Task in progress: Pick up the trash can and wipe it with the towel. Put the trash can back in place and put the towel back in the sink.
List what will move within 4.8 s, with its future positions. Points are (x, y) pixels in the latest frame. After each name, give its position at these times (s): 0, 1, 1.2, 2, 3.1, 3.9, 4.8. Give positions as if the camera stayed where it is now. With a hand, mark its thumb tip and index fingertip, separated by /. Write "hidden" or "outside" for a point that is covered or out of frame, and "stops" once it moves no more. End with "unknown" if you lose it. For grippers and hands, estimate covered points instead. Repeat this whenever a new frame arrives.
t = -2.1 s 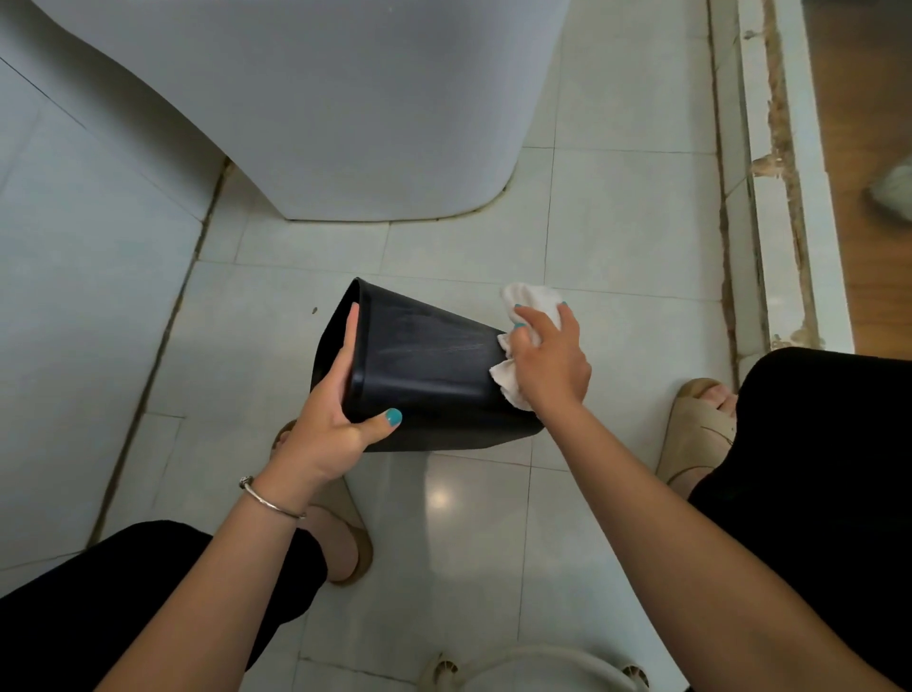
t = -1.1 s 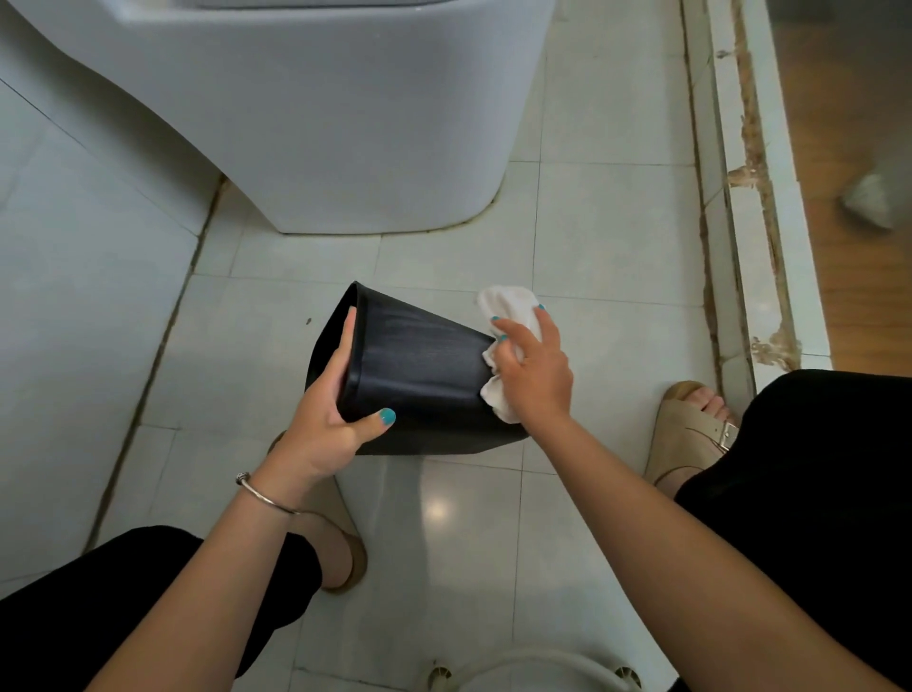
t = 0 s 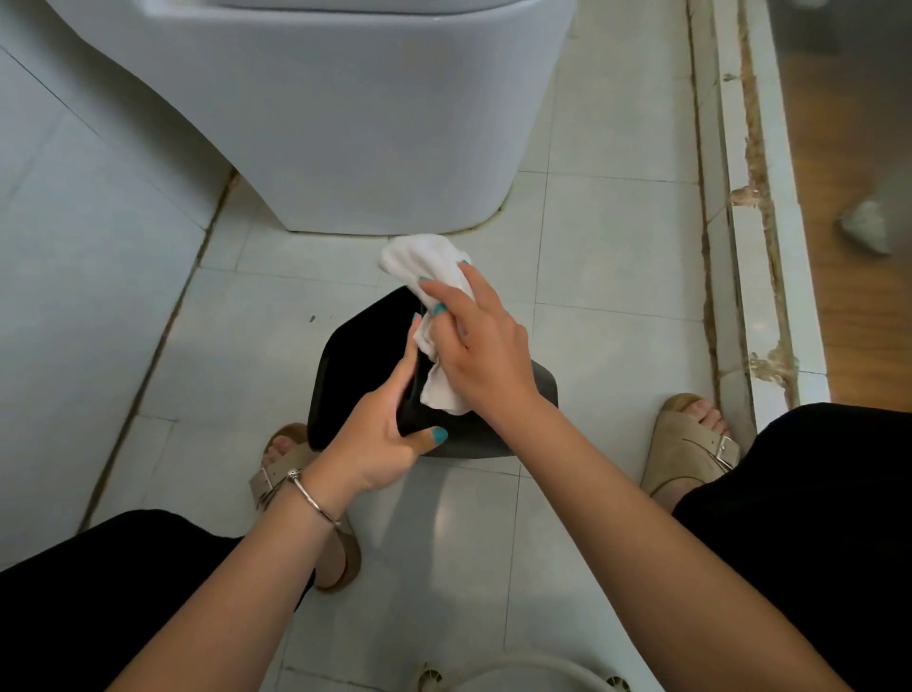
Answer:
black trash can: (406, 378) (425, 383) (425, 378) (414, 377) (386, 292) (384, 288) (381, 269)
small white towel: (432, 307) (538, 356) (537, 359) (455, 324) (519, 326) (510, 330) (445, 246)
left hand: (446, 428)/(418, 323) (422, 429)/(400, 323) (426, 421)/(406, 316) (458, 404)/(406, 300) (453, 318)/(464, 238) (453, 334)/(444, 315) (396, 268)/(384, 260)
right hand: (444, 314)/(422, 285) (541, 360)/(533, 340) (537, 368)/(533, 345) (447, 345)/(456, 299) (522, 318)/(567, 272) (515, 327)/(560, 278) (450, 282)/(445, 223)

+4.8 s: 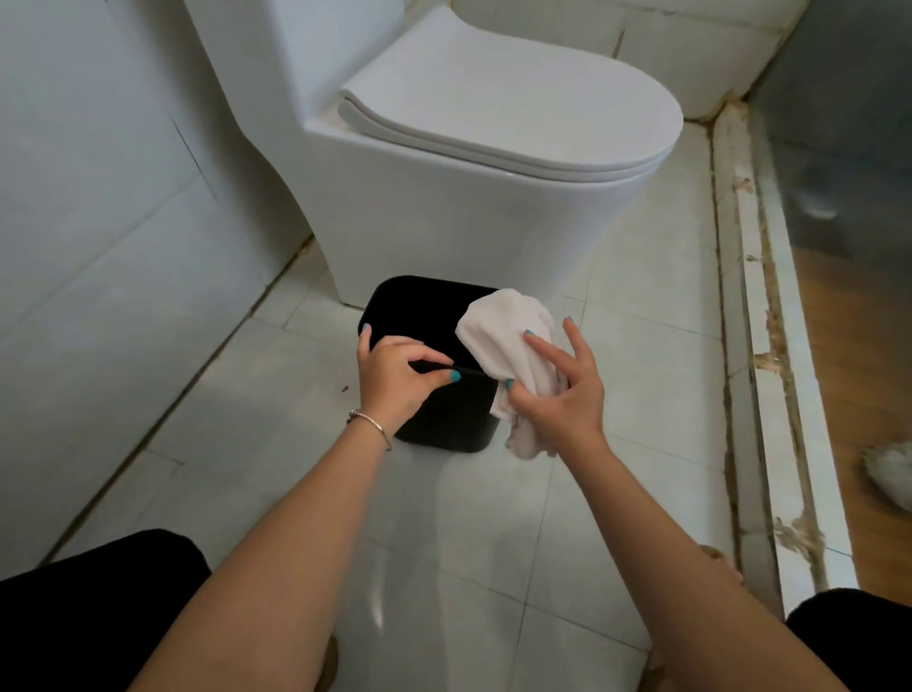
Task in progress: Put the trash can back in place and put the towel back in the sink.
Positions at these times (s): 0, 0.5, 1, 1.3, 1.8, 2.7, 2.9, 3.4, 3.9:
black trash can: (435, 361) (433, 368) (445, 339) (448, 326) (452, 312) (456, 327) stops
small white towel: (513, 360) (511, 385) (513, 352) (512, 333) (510, 320) (549, 307) (575, 297) (655, 316) (690, 309)
left hand: (457, 366)/(449, 358) (455, 403)/(448, 396) (461, 364)/(452, 355) (465, 347)/(457, 333) (463, 340)/(456, 322) (505, 303)/(487, 249) (543, 259)/(504, 217) (615, 178)/(613, 182) (708, 142)/(688, 135)
right hand: (510, 393)/(517, 340) (512, 422)/(519, 370) (507, 385)/(514, 334) (508, 363)/(514, 315) (503, 346)/(515, 304) (545, 329)/(568, 272) (571, 333)/(606, 254) (628, 369)/(692, 221) (854, 181)/(702, 229)

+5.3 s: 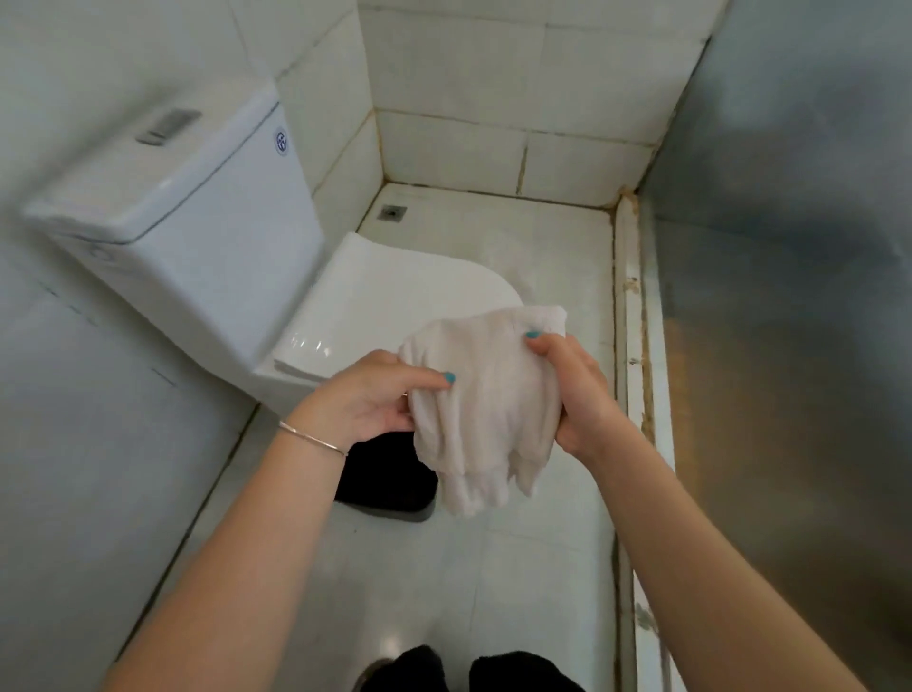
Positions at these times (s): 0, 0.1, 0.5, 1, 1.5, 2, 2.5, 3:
small white towel: (482, 402) (490, 365) (483, 137) hidden hidden hidden outside outside
left hand: (451, 387)/(452, 377) (454, 351)/(452, 346) (402, 62)/(385, 117) unknown
right hand: (525, 346)/(514, 333) (535, 302)/(525, 291) outside unknown

